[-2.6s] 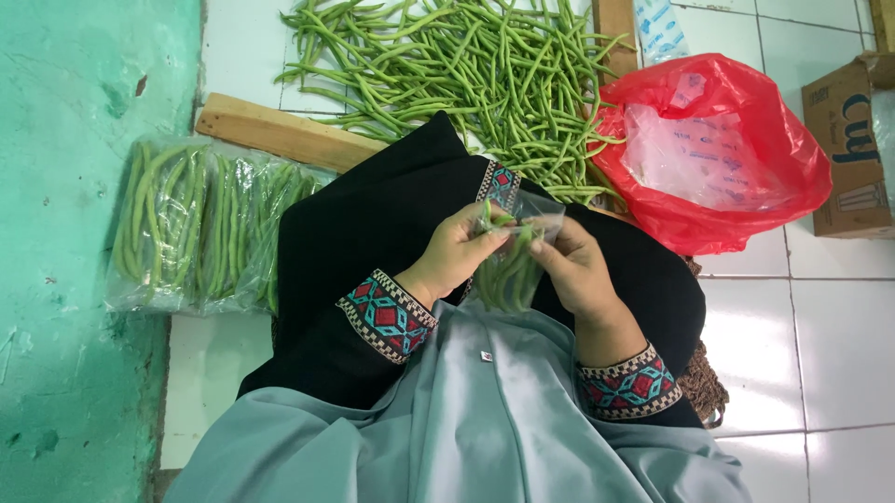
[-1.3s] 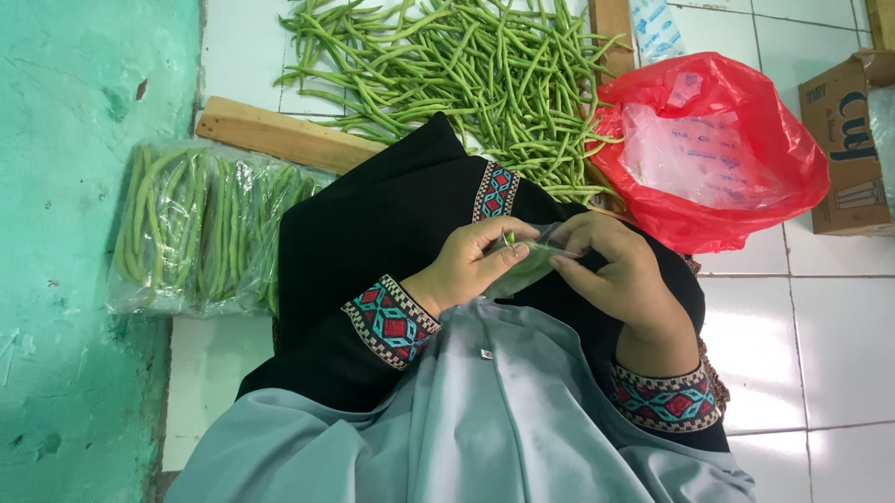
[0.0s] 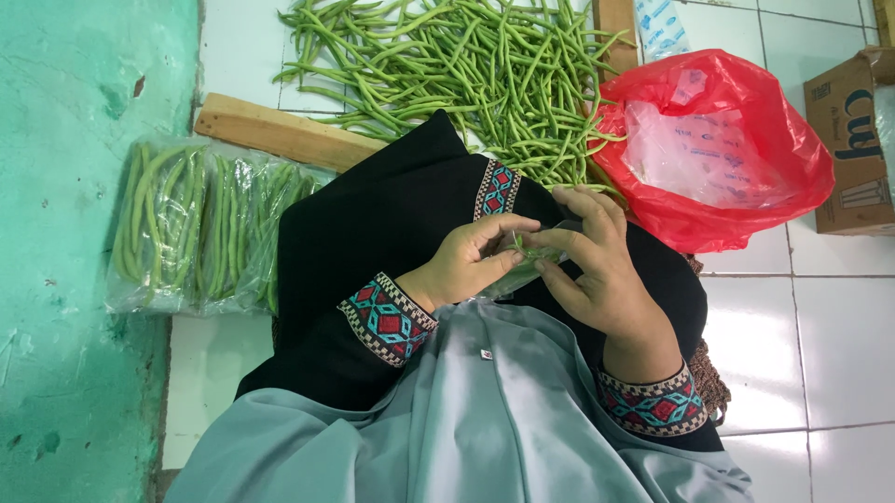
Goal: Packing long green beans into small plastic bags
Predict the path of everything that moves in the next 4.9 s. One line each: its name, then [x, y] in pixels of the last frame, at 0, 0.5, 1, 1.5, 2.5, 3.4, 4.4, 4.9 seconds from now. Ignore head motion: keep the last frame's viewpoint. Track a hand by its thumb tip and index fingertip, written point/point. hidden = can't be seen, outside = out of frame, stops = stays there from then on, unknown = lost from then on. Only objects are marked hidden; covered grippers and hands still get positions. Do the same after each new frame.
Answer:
left hand: [521, 257]/[534, 223] [520, 247]/[532, 229] [516, 256]/[521, 242] [515, 251]/[518, 244] [515, 242]/[518, 227] [523, 269]/[528, 245] [518, 273]/[523, 239] [514, 258]/[521, 230]
right hand: [536, 255]/[533, 235] [534, 261]/[541, 260] [537, 266]/[556, 266] [531, 268]/[541, 261] [535, 264]/[542, 261] [597, 243]/[618, 238] [515, 277]/[518, 242] [512, 283]/[514, 240]

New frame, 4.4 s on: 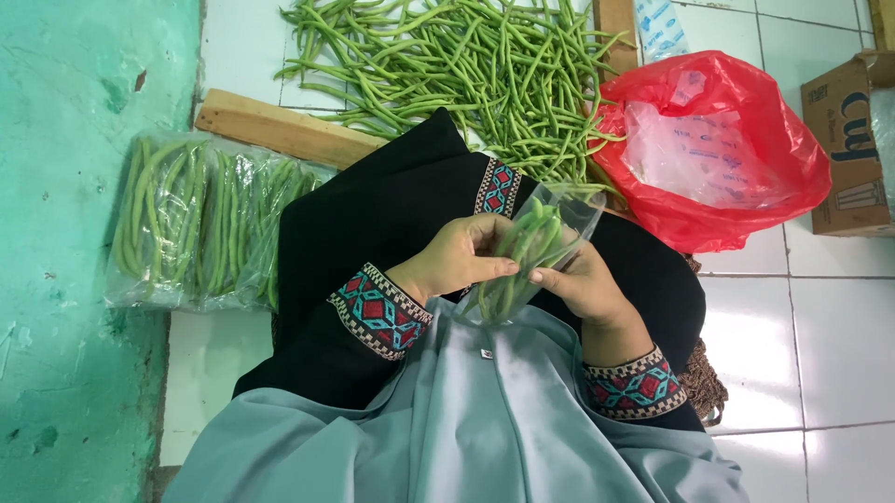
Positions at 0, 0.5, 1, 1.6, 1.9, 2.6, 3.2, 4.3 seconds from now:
small clear plastic bag of green beans: [530, 253] [527, 250] [519, 252] [523, 255] [525, 253] [524, 255] [524, 255] [512, 239]
left hand: [522, 269]/[527, 236] [518, 255]/[524, 227] [501, 251]/[517, 230] [501, 257]/[507, 250] [512, 260]/[509, 245] [513, 256]/[512, 251] [513, 259]/[504, 250] [504, 247]/[507, 229]
right hand: [518, 274]/[521, 239] [515, 280]/[518, 237] [525, 257]/[530, 242] stops

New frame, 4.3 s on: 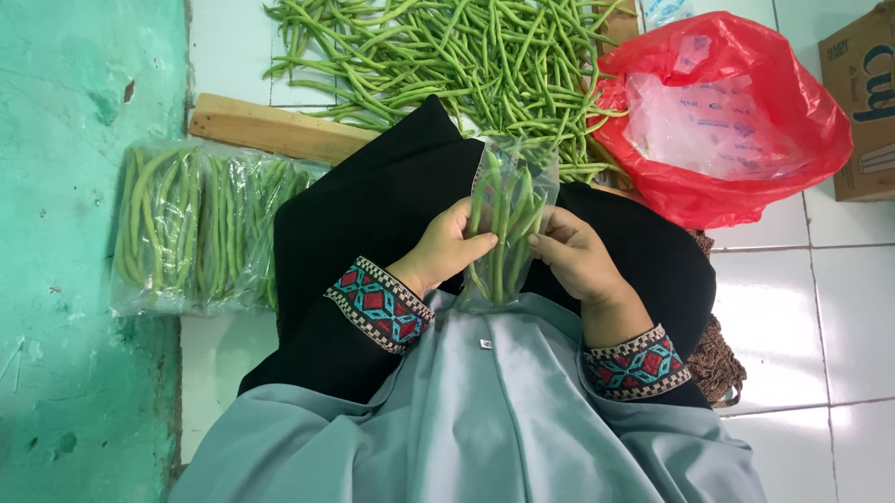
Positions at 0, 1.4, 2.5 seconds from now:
left hand: [498, 236]/[502, 217] [498, 243]/[504, 225] [515, 250]/[501, 230]

